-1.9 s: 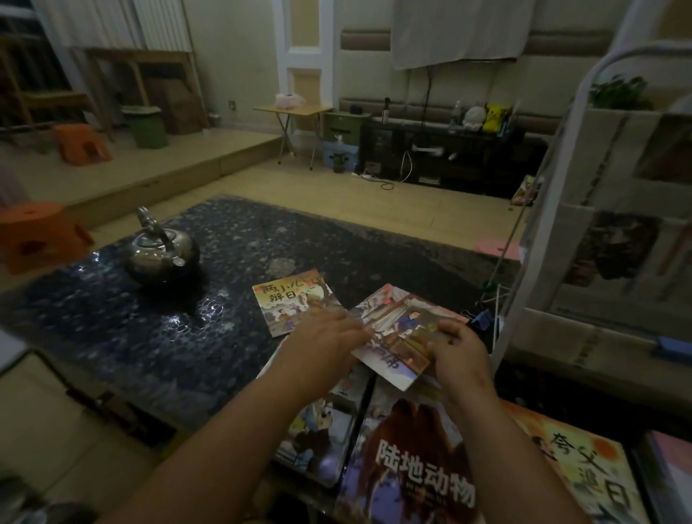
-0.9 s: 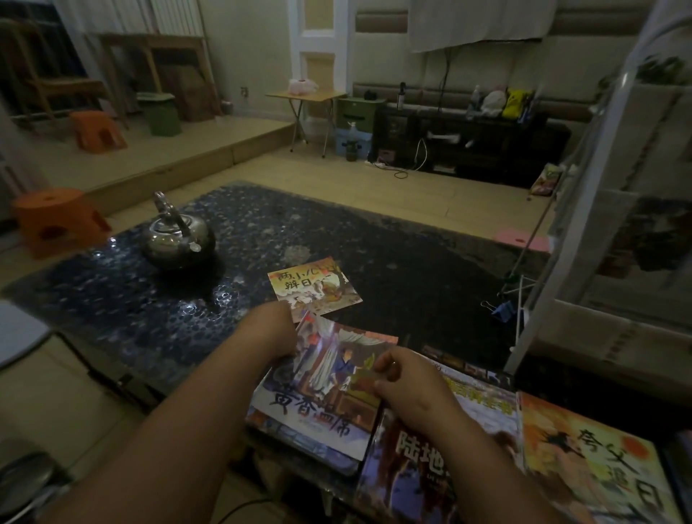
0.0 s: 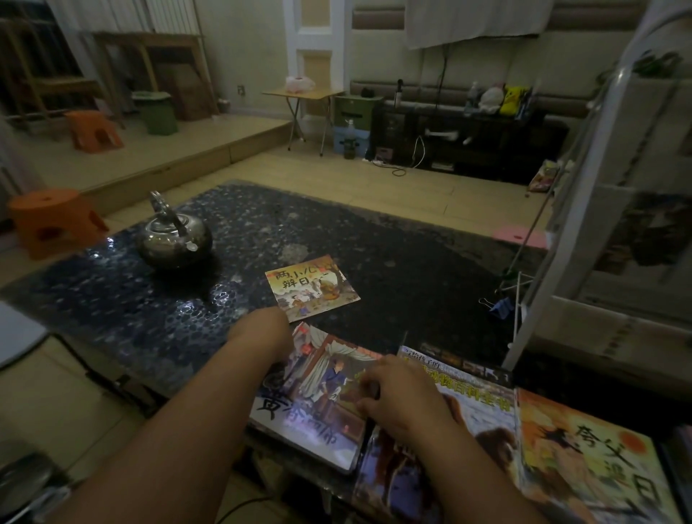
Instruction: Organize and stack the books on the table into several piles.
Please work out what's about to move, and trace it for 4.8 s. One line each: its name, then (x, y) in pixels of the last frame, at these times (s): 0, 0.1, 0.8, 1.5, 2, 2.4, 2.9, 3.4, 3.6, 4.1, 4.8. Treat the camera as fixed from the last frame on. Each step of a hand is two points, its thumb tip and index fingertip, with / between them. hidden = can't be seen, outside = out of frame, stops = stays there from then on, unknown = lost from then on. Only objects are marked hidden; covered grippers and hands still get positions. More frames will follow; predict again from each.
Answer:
purple illustrated storybook (黄香温席): (317, 393) (317, 393) (330, 405) (330, 405) (330, 405) (330, 405) (330, 405) (330, 405) (330, 405) (330, 405) hidden
yellow storybook (两小儿辩日): (311, 287) (311, 287) (314, 287) (317, 287) (321, 287) (387, 302) (394, 315) (414, 326) (406, 330) (383, 335) (319, 390)
left hand: (278, 344)/(276, 339) (278, 345)/(276, 338) (346, 316)/(342, 298) (347, 297)/(342, 273) (346, 299)/(343, 290) (369, 304)/(375, 272) (363, 292)/(364, 273) (369, 343)/(391, 313) (325, 310)/(343, 289) (327, 311)/(336, 291) (279, 362)/(270, 353)
right hand: (354, 394)/(359, 382) (356, 395)/(359, 382) (412, 336)/(414, 326) (428, 325)/(429, 317) (432, 323)/(432, 316) (435, 318)/(439, 307) (420, 335)/(432, 328) (446, 342)/(457, 312) (443, 344)/(445, 314) (428, 341)/(436, 314) (367, 383)/(358, 375)

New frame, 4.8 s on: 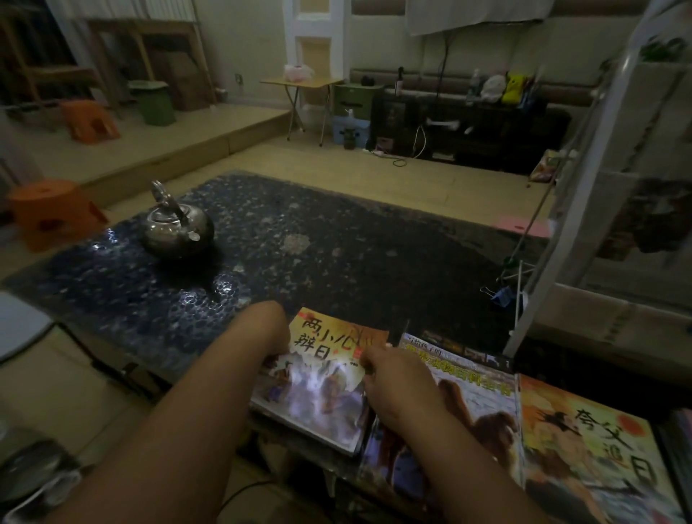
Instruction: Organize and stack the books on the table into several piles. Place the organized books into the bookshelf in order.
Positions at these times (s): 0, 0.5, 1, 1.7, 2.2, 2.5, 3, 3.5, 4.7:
yellow storybook (两小儿辩日): (322, 376) (321, 377) (323, 360) stops
stack of pink books (成语填字): (681, 454) (681, 454) (681, 454) (681, 454) outside outside outside outside outside
left hand: (283, 349)/(273, 341) (286, 338)/(283, 337) (341, 311)/(333, 306) (625, 419)/(608, 399) outside outside outside outside outside
right hand: (370, 369)/(361, 362) (364, 371)/(363, 367) (424, 358)/(424, 344) outside outside outside outside outside outside

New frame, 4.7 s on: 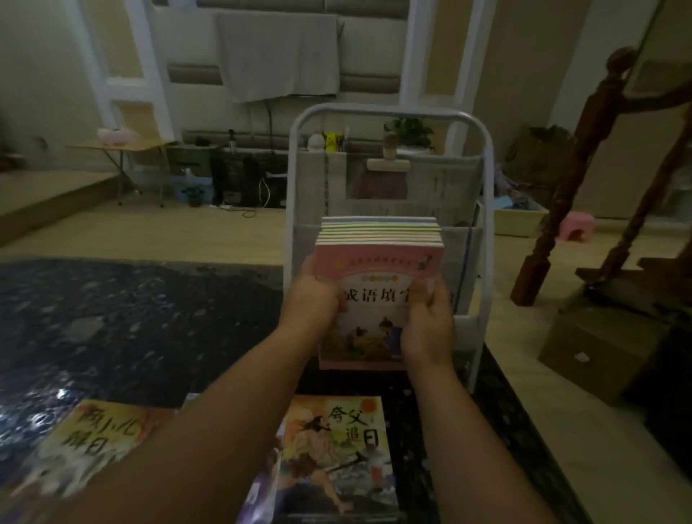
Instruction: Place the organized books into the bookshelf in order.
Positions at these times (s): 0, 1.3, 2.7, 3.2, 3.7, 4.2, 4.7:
stack of pink books (成语填字): (376, 296) (344, 268) (333, 276) stops
stack of orange storybooks (夸父追日): (337, 454) (337, 454) (337, 454) (339, 457) (342, 457) (341, 452) (349, 424)
left hand: (339, 300)/(338, 262) (312, 266)/(305, 227) (310, 365)/(294, 313) (310, 448)/(302, 408) (312, 455)/(312, 427) (310, 456)/(316, 424) (320, 432)/(297, 393)
right hand: (422, 273)/(419, 259) (366, 260)/(376, 241) (369, 338)/(383, 324) (372, 446)/(386, 440) (361, 441)/(368, 455) (357, 444)/(362, 454) (378, 430)/(377, 416)

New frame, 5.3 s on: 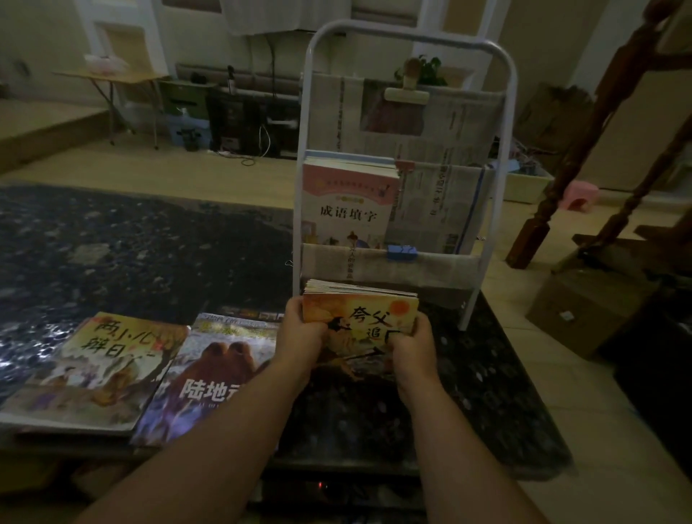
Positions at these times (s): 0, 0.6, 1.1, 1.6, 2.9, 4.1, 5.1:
stack of orange storybooks (夸父追日): (358, 330) (378, 303) (448, 210) (449, 194) (432, 226) (438, 232) (438, 232)
stack of animal books with camel cover (陆地动物): (214, 378) (214, 378) (214, 378) (214, 378) (214, 378) (214, 378) (242, 381)
left hand: (325, 333)/(320, 298) (341, 288)/(337, 277) (408, 181)/(408, 171) (416, 173)/(409, 147) (410, 225)/(417, 175) (310, 254)/(307, 207) (217, 343)/(194, 327)
right hand: (389, 341)/(389, 312) (419, 303)/(418, 295) (499, 203)/(499, 191) (494, 197)/(490, 178) (454, 228)/(464, 185) (368, 260)/(363, 235) (256, 351)/(289, 339)

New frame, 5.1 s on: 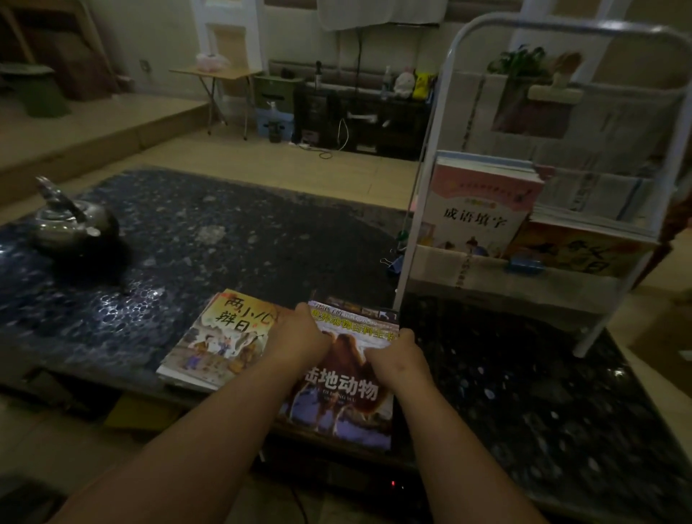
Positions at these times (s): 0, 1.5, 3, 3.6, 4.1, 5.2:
stack of animal books with camel cover (陆地动物): (346, 372) (359, 374) (385, 313) (391, 317) (448, 262) (563, 27)
left hand: (332, 333)/(309, 314) (340, 326)/(312, 309) (365, 300)/(350, 267) (353, 287)/(351, 280) (396, 228)/(395, 222) (512, 2)/outside
right hand: (367, 346)/(395, 339) (386, 353)/(385, 338) (408, 307)/(422, 286) (434, 310)/(426, 302) (498, 254)/(491, 247) (616, 40)/(620, 14)

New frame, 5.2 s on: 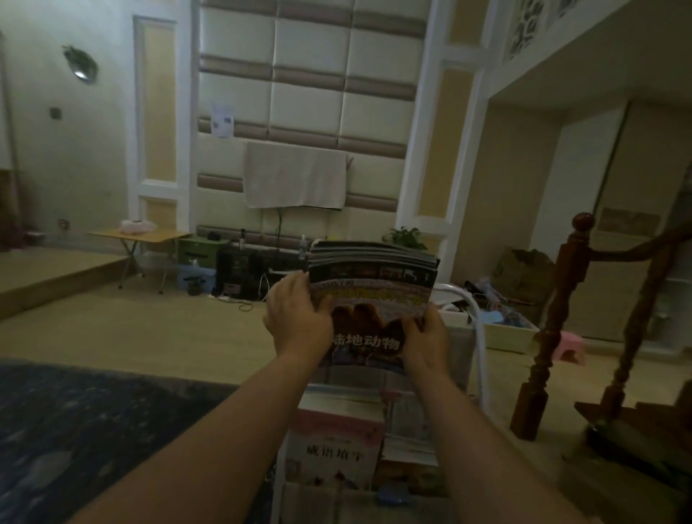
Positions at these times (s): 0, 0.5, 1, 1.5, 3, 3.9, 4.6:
stack of animal books with camel cover (陆地动物): (368, 308) (352, 344) (356, 344) (353, 349) stops
left hand: (328, 292)/(317, 278) (318, 339)/(309, 324) (317, 346)/(305, 316) (305, 371)/(289, 335) outside outside outside
right hand: (406, 315)/(403, 301) (385, 357)/(381, 349) (384, 365)/(391, 363) (374, 370)/(381, 352) outside outside outside

